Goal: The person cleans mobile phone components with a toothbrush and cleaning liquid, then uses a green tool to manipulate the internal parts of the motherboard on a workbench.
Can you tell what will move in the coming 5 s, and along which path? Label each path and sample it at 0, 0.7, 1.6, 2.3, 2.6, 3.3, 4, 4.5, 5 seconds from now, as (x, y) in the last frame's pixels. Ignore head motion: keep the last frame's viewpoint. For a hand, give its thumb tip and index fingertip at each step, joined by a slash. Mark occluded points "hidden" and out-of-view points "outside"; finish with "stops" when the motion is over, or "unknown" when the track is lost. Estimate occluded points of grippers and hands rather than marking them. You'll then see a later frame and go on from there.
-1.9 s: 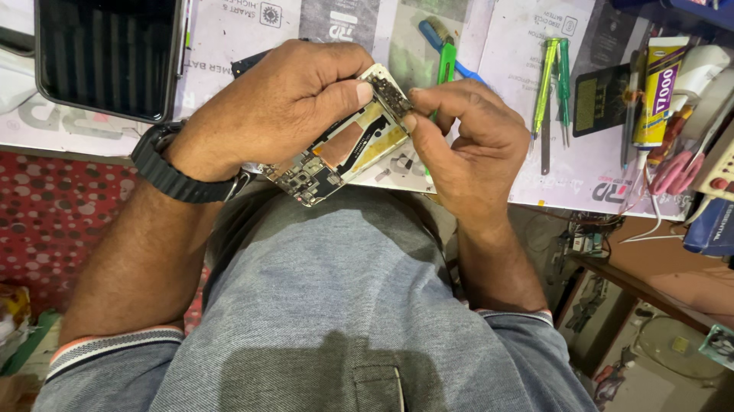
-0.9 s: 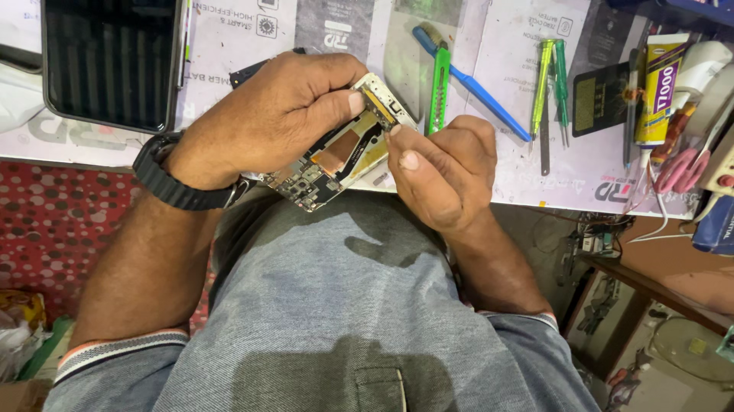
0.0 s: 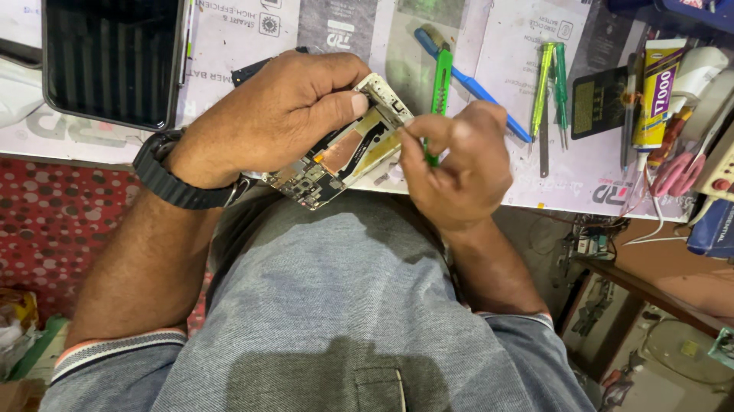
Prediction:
opened white phone with exposed motherboard: (341, 144) (345, 142) (346, 141) (341, 148) (344, 148) (350, 141) stops
left hand: (363, 99)/(366, 105) (344, 133)/(371, 106) (342, 119)/(370, 106) (377, 92)/(374, 100) (376, 98)/(371, 100) (370, 110)/(371, 100) (377, 86)/(397, 75) (390, 83)/(384, 86) (394, 87)/(379, 97)
right hand: (404, 128)/(462, 123) (412, 143)/(478, 111) (410, 138)/(429, 114) (408, 127)/(421, 113) (414, 127)/(430, 121) (421, 114)/(431, 99) (406, 99)/(404, 79) (415, 99)/(402, 88) (509, 88)/(519, 73)

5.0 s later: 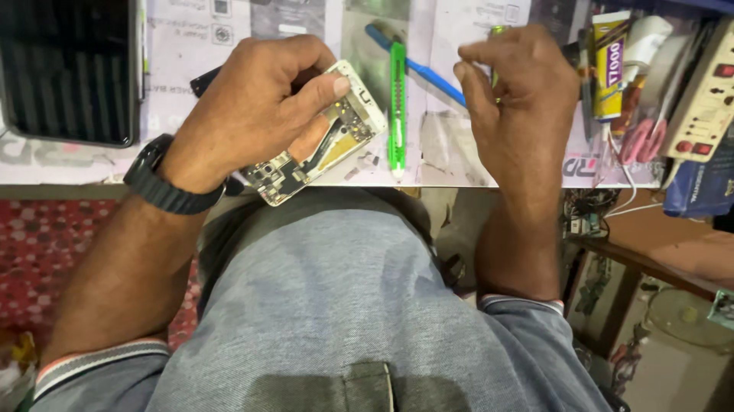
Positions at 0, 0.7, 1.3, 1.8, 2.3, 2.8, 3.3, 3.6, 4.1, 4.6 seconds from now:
opened white phone with exposed motherboard: (314, 135) (317, 132) (312, 131) (309, 123) (319, 130) (309, 131) (312, 153) (315, 149) stops
blue toothbrush: (427, 72) (465, 61) (433, 94) (416, 98) (397, 87) (425, 112) (404, 132) (402, 131) (387, 114) (419, 101)
left hand: (345, 80)/(334, 93) (348, 68)/(333, 79) (336, 84)/(333, 82) (339, 78)/(334, 68) (346, 79)/(343, 73) (345, 95)/(337, 88) (348, 109)/(337, 103) (348, 105)/(338, 97) stops
right hand: (461, 70)/(467, 54) (449, 75)/(465, 60) (444, 123)/(458, 80) (444, 137)/(435, 99) (444, 138)/(419, 91) (451, 160)/(439, 129) (429, 160)/(418, 131) (429, 159)/(412, 131) (424, 159)/(410, 129) (437, 141)/(425, 113)

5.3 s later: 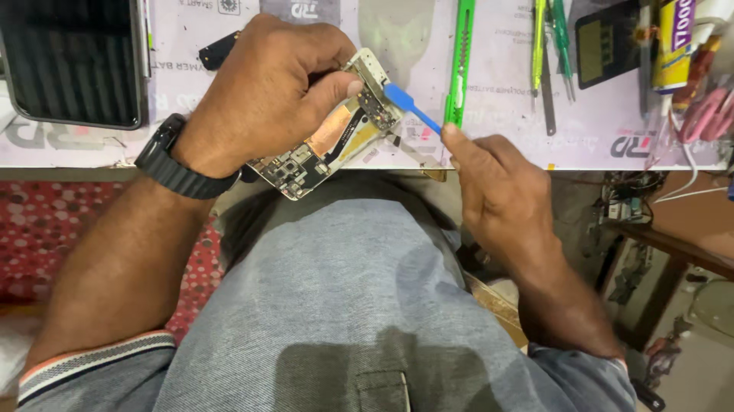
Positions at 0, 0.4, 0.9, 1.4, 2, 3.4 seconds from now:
opened white phone with exposed motherboard: (327, 130) (329, 133) (332, 130) (331, 137) (311, 129) (308, 111)
blue toothbrush: (428, 121) (415, 96) (430, 41) (433, 37) (430, 50) (431, 46)
left hand: (354, 78)/(349, 69) (358, 85)/(354, 71) (362, 87)/(358, 70) (363, 95)/(360, 76) (363, 94)/(361, 76) (226, 52)/(212, 18)
right hand: (456, 146)/(442, 115) (463, 115)/(441, 95) (492, 16)/(463, 23) (458, 20)/(459, 19) (467, 32)/(461, 32) (464, 31)/(467, 25)

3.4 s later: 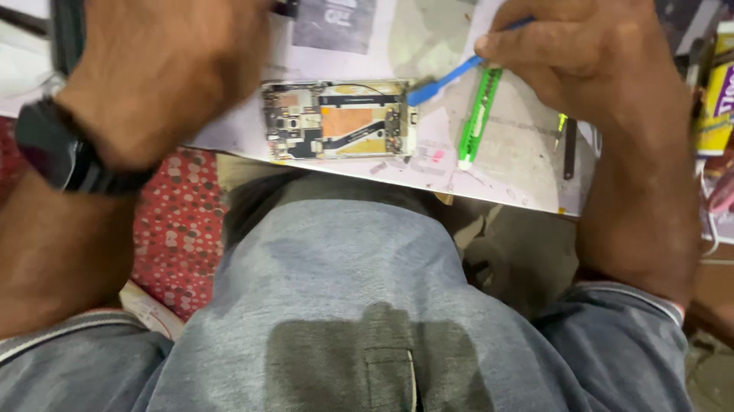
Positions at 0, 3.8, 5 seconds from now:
blue toothbrush: (464, 68) outside outside
right hand: (495, 57)/(499, 52) outside outside

